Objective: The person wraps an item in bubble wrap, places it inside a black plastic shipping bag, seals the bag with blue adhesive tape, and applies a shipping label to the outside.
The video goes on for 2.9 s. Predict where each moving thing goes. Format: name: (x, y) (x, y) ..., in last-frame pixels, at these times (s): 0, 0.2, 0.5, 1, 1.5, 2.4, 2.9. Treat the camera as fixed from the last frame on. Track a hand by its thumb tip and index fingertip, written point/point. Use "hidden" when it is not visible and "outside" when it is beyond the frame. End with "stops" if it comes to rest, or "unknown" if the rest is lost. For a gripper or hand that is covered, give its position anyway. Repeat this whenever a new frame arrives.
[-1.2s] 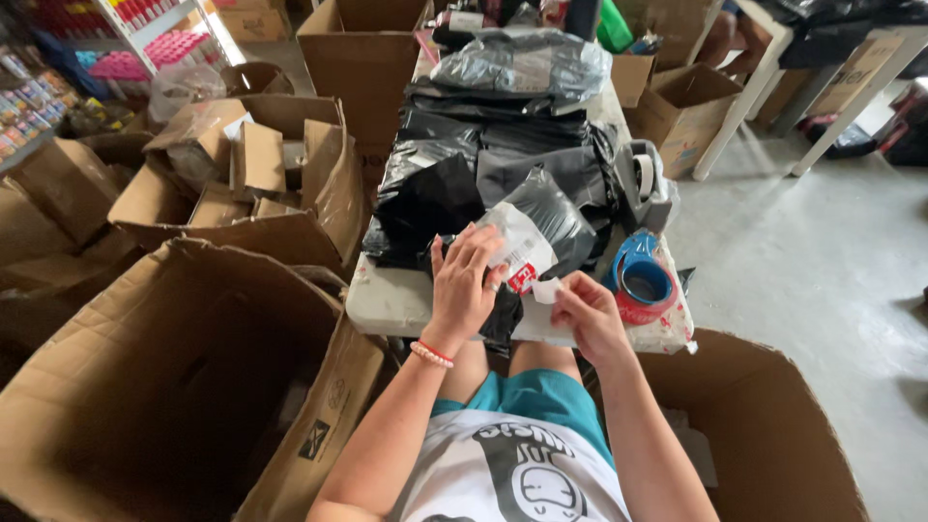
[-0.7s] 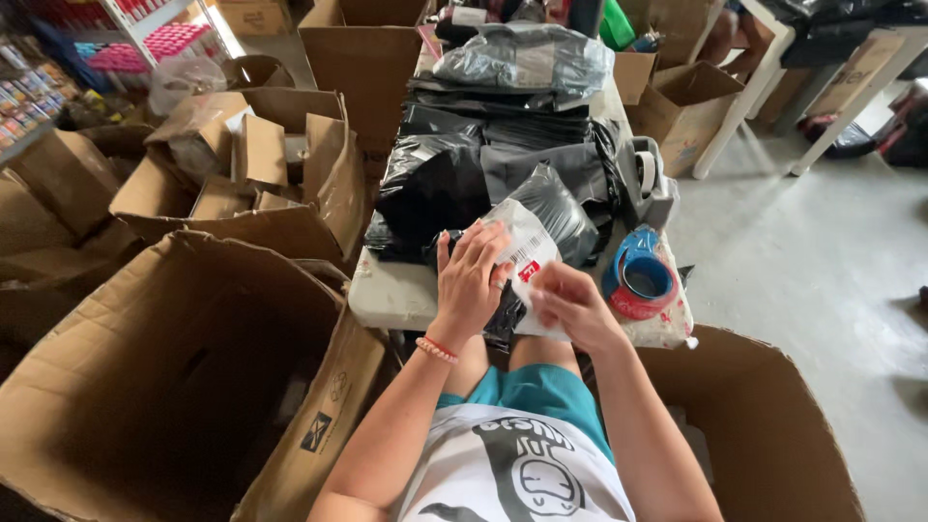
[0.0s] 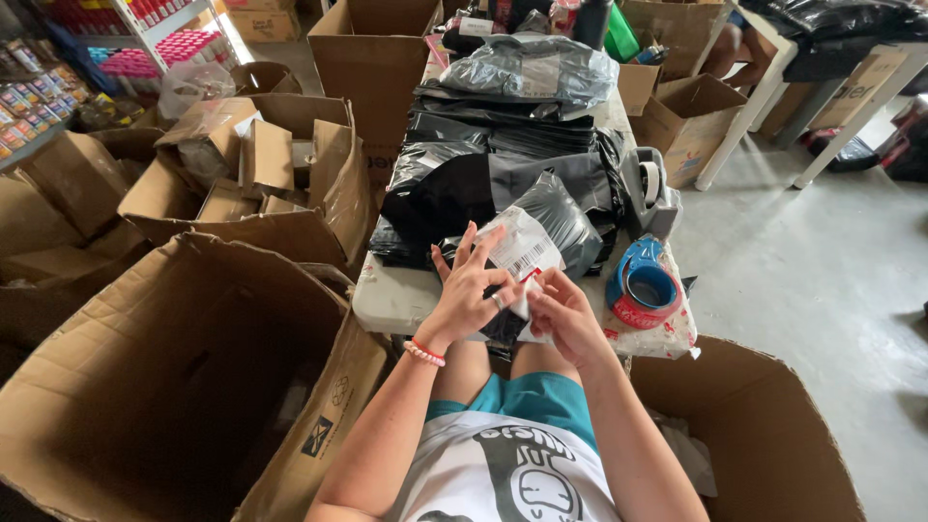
black plastic parcel with white shipping label: (523, 254) (523, 254) (521, 256) (520, 254) (522, 254) (522, 252) (432, 274)
left hand: (517, 290)/(510, 293) (514, 292)/(508, 294) (514, 283)/(505, 289) (513, 280)/(505, 287) (517, 291)/(498, 301) (513, 306)/(489, 301) (395, 307)/(393, 287)
right hand: (534, 292)/(538, 291) (530, 297)/(536, 296) (530, 295)/(539, 297) (539, 285)/(550, 288) (537, 281)/(548, 286) (548, 274)/(549, 287) (460, 354)/(493, 271)

